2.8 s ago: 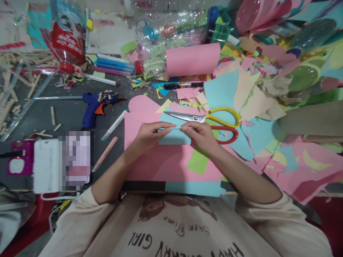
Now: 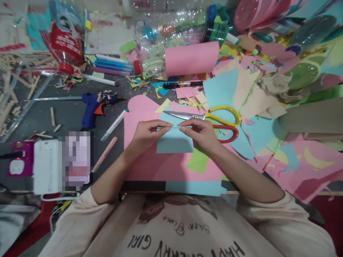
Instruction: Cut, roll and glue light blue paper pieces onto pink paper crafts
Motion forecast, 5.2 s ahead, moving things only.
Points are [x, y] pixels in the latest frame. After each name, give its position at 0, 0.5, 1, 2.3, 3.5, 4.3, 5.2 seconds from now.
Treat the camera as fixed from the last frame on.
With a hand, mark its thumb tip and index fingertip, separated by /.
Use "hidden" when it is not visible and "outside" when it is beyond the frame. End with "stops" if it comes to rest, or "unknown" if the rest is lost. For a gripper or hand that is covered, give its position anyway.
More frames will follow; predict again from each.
right hand: [177, 129]/[177, 129] [178, 129]/[175, 129] [178, 130]/[176, 130] [178, 129]/[176, 130] [177, 129]/[176, 130] [178, 131]/[175, 133] [176, 131]/[178, 136]

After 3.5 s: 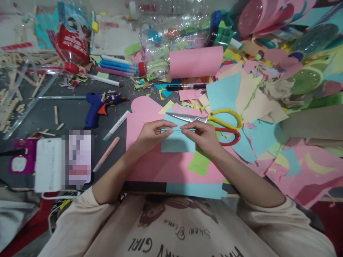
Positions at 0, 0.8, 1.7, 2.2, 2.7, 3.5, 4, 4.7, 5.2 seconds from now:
small light blue paper piece: [178, 140] [177, 140] [177, 139] [178, 138] [177, 136] [178, 135] [176, 134] stops
right hand: [179, 130]/[179, 131] [181, 132]/[178, 135] [179, 132]/[180, 138] [179, 132]/[180, 137] [180, 130]/[181, 136] [179, 131]/[181, 138] [179, 133]/[178, 136] [179, 131]/[181, 135] [179, 131]/[181, 137]

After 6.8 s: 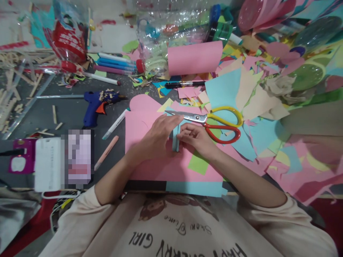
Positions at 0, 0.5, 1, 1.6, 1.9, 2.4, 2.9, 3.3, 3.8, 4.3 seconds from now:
small light blue paper piece: [176, 136] [179, 137] [186, 127] [190, 121] [196, 115] [198, 111] [198, 112] [198, 111] [194, 115] [191, 120]
blue hot glue gun: [98, 102] [98, 102] [98, 102] [96, 98] [114, 95] [151, 115] stops
left hand: [178, 151]/[185, 119] [182, 155]/[187, 121] [109, 105]/[106, 89] [105, 109]/[92, 104] [128, 117]/[110, 96] [150, 127]/[143, 120] [148, 127]/[144, 119] [148, 127]/[146, 118] [149, 127]/[146, 118] [148, 126]/[144, 121]
right hand: [174, 137]/[179, 136] [178, 137]/[181, 134] [185, 127]/[189, 125] [190, 120]/[197, 118] [197, 113]/[204, 113] [199, 109]/[205, 110] [200, 110]/[205, 111] [199, 111]/[204, 110] [196, 115]/[201, 115] [191, 120]/[197, 118]

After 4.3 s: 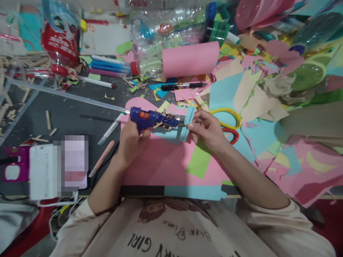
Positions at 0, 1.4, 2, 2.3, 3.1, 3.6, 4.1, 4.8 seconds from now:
small light blue paper piece: [188, 124] [183, 131] [183, 129] [182, 126] [182, 125] [177, 128] [177, 129] [180, 128]
blue hot glue gun: [149, 119] [129, 109] [95, 105] stops
left hand: [145, 130]/[140, 125] [137, 121]/[126, 111] [105, 110]/[91, 108] unknown
right hand: [187, 125]/[194, 122] [180, 136]/[188, 132] [182, 132]/[190, 129] [182, 127]/[188, 125] [181, 126]/[186, 126] [180, 129]/[186, 128] [179, 131]/[185, 132] [181, 129]/[185, 115]

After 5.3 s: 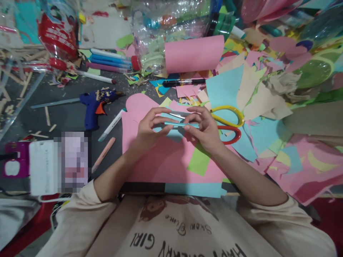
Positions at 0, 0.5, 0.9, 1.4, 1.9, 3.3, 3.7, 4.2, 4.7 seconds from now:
left hand: [177, 127]/[169, 114] [177, 128]/[175, 125] [176, 129]/[175, 126] [175, 130]/[174, 127] [177, 128]/[174, 128] [178, 129]/[177, 128] [178, 128]/[175, 127] [178, 128]/[173, 127] [175, 126]/[167, 123]
right hand: [183, 126]/[187, 111] [184, 126]/[189, 112] [184, 126]/[188, 113] [184, 125]/[187, 116] [183, 129]/[184, 118] [183, 127]/[179, 127] [182, 128]/[177, 126] [184, 127]/[177, 126] [186, 125]/[182, 124]

